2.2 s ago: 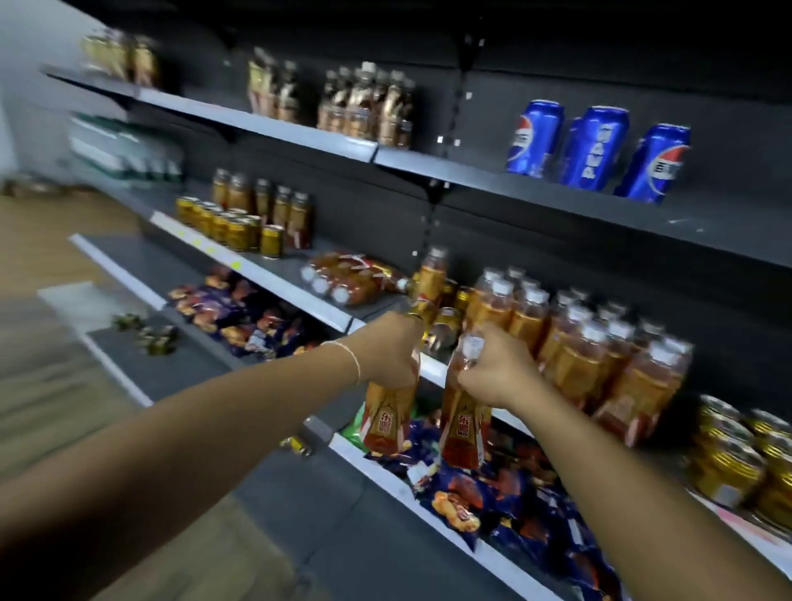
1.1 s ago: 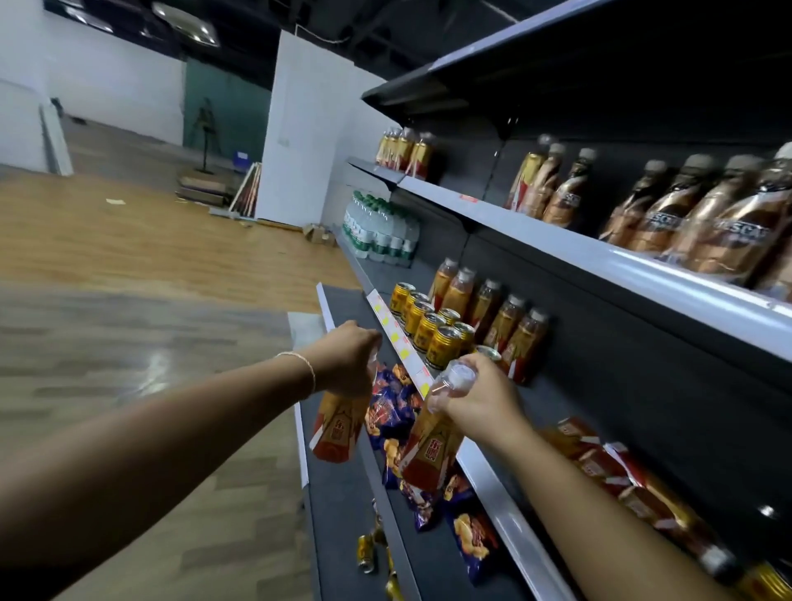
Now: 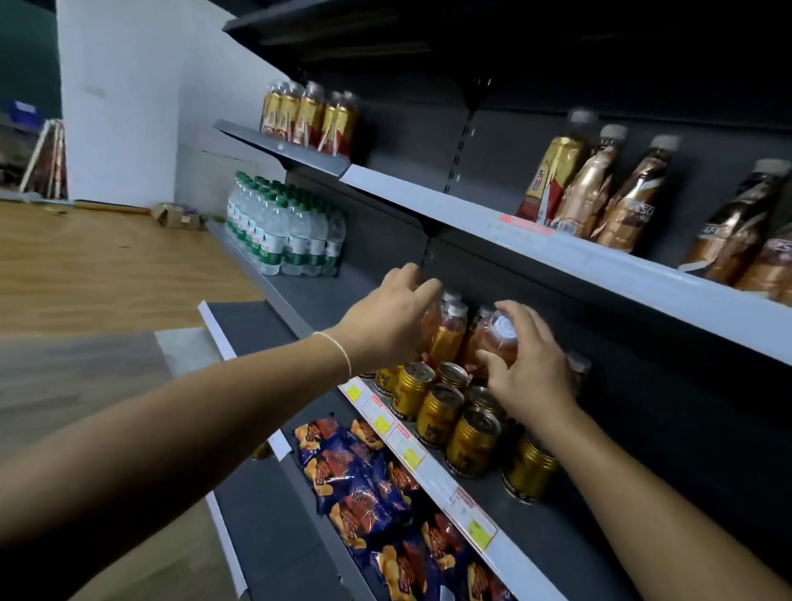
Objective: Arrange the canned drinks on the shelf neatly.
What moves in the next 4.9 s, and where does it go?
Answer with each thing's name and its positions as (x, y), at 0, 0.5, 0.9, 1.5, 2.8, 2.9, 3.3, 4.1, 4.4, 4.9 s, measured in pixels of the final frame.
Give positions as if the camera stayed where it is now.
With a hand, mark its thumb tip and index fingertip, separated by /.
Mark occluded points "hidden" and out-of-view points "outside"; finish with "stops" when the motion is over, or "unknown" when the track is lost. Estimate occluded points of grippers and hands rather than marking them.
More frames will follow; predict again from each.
amber energy drink bottle: (424, 325) (414, 303) (414, 323) (415, 325) (414, 321) (414, 321) (414, 321) hidden hidden hidden
amber energy drink bottle: (491, 347) (477, 334) (473, 348) (474, 349) (475, 342) (475, 342) (475, 342) hidden hidden hidden
gold drink can: (367, 351) (367, 351) (367, 351) (367, 351) (370, 310) (375, 296) (441, 368) hidden hidden hidden
gold drink can: (387, 378) (387, 378) (387, 378) (387, 378) (393, 324) (398, 312) (492, 422) hidden hidden hidden
left hand: (412, 324)/(429, 296) (412, 297)/(425, 264) (427, 306)/(428, 287) (424, 309)/(424, 285) (373, 327)/(382, 300) (376, 313)/(386, 285) (437, 397)/(459, 351) unknown
right hand: (481, 355)/(495, 307) (468, 322)/(487, 298) (461, 333)/(490, 311) (462, 332)/(482, 321) (386, 331)/(404, 298) (394, 322)/(410, 287) (486, 437)/(515, 391) unknown

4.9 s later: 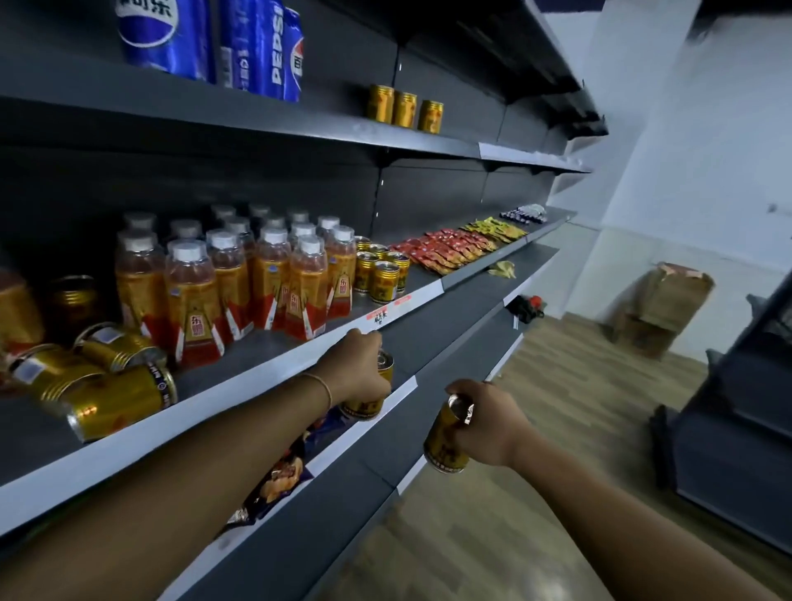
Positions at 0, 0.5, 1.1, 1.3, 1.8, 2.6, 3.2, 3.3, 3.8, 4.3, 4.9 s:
gold drink can: (369, 385) (380, 318) (378, 280) (374, 278) (364, 276) (370, 275) (366, 275) (366, 275) (366, 275) (366, 275) hidden
gold drink can: (449, 434) (426, 350) (409, 280) (406, 276) (396, 271) (398, 271) (400, 279) (400, 279) (400, 279) (400, 279) hidden
amber energy drink bottle: (307, 288) (307, 288) (307, 288) (307, 288) (307, 288) (307, 288) (324, 288) (324, 288) (336, 289) (354, 313) outside
amber energy drink bottle: (339, 270) (339, 270) (339, 270) (339, 270) (339, 270) (339, 270) (339, 270) (332, 245) (335, 250) (373, 251) (201, 492)
left hand: (390, 387)/(379, 349) (397, 326)/(385, 295) (392, 284)/(373, 259) (388, 280)/(369, 256) (373, 277)/(358, 256) (379, 273)/(364, 247) (365, 243)/(348, 229) (367, 249)/(350, 227) (370, 268)/(362, 236) (395, 287)/(387, 250) (123, 600)/(70, 552)
right hand: (461, 429)/(446, 391) (429, 343)/(425, 317) (409, 278)/(404, 261) (406, 273)/(401, 258) (394, 273)/(389, 254) (395, 260)/(387, 242) (339, 236)/(325, 210) (335, 239)/(318, 214) (335, 248)/(328, 231) (361, 244)/(355, 208) (156, 498)/(122, 414)

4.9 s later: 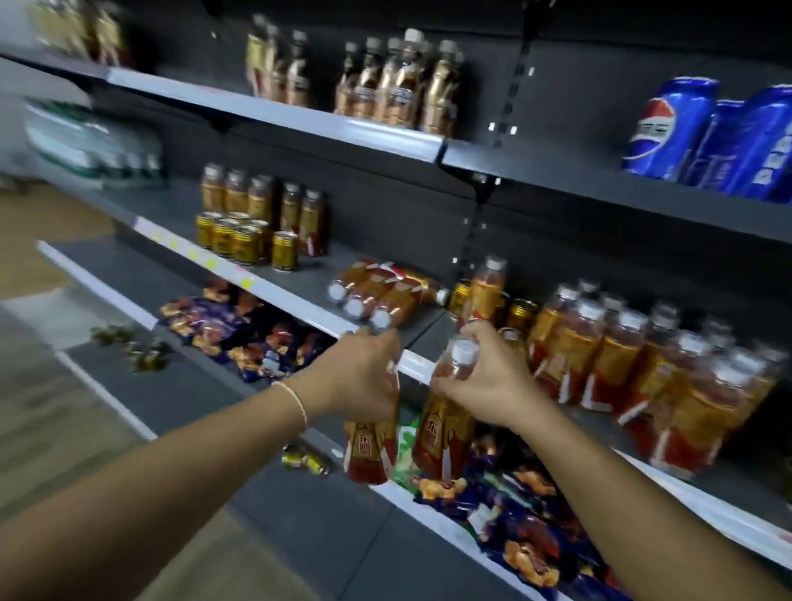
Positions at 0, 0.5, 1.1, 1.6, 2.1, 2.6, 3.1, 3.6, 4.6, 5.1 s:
amber energy drink bottle: (371, 427) (200, 380) (179, 269) (152, 233) (134, 194) (171, 189) (193, 196) (190, 189) stops
amber energy drink bottle: (447, 413) (274, 381) (232, 252) (197, 225) (173, 196) (197, 206) (199, 208) (199, 204) stops
gold drink can: (207, 229) (207, 229) (207, 229) (207, 229) (207, 229) (207, 229) (207, 229) (207, 229) (212, 227) (195, 218)
gold drink can: hidden hidden (223, 244) (223, 244) (223, 244) (223, 244) (223, 244) (223, 244) (226, 239) (212, 211)
left hand: (386, 390)/(395, 357) (205, 347)/(215, 313) (182, 250)/(178, 221) (152, 212)/(152, 188) (127, 172)/(129, 155) (168, 172)/(169, 158) (197, 185)/(196, 159) (180, 198)/(180, 173) (209, 234)/(216, 208) (195, 224)/(199, 199)
right hand: (429, 380)/(454, 336) (254, 353)/(272, 307) (226, 240)/(241, 213) (189, 216)/(202, 190) (156, 184)/(174, 163) (179, 189)/(211, 174) (182, 189)/(214, 174) (181, 185)/(220, 166) (210, 235)/(229, 212) (198, 217)/(207, 187)

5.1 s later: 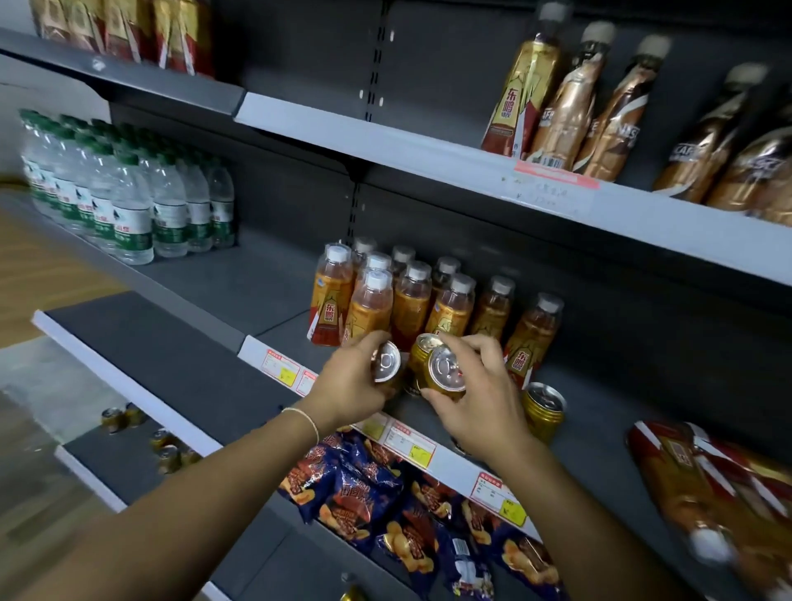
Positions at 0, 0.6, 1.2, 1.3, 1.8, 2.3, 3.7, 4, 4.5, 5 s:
gold drink can: (385, 369) (528, 458) outside outside hidden hidden outside outside outside outside
gold drink can: (442, 373) (609, 523) outside hidden hidden hidden outside outside outside outside
left hand: (394, 387)/(389, 333) (536, 483)/(554, 405) outside outside unknown
right hand: (422, 390)/(438, 332) (582, 515)/(622, 441) outside unknown

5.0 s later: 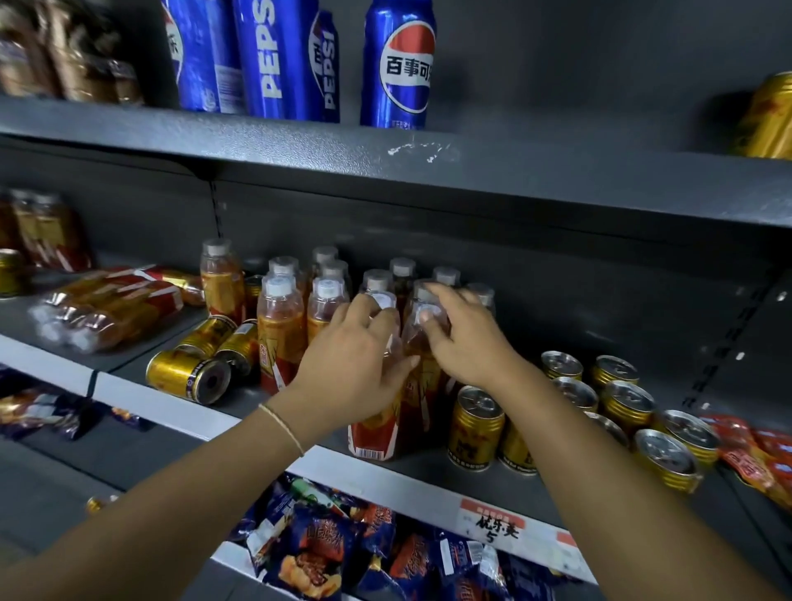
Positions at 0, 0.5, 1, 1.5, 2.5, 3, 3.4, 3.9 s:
amber energy drink bottle: (376, 397) (365, 399) (316, 389) (6, 478) outside outside outside outside
amber energy drink bottle: (423, 369) (427, 376) (407, 373) (136, 468) outside outside outside outside
left hand: (414, 357)/(393, 322) (383, 396)/(373, 326) (314, 398)/(314, 317) outside/(22, 370) outside outside outside outside
right hand: (421, 312)/(424, 280) (410, 331)/(427, 311) (357, 365)/(382, 319) outside/(56, 363) outside outside outside outside

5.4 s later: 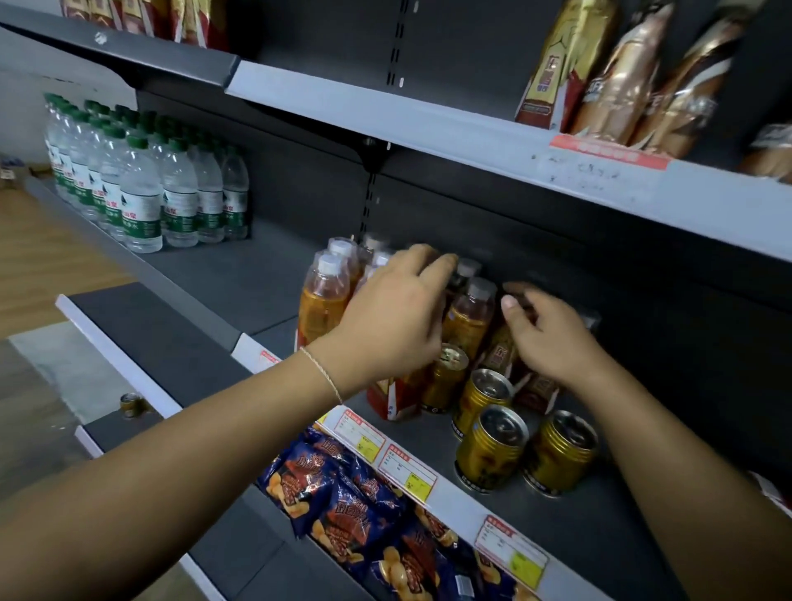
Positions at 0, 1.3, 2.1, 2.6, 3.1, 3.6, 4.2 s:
gold drink can: (490, 449) (492, 461) outside hidden hidden hidden hidden
gold drink can: (559, 454) (601, 481) hidden hidden hidden hidden hidden
left hand: (434, 309)/(446, 255) (486, 498)/(526, 424) outside unknown
right hand: (503, 298)/(503, 286) (588, 509)/(597, 440) unknown

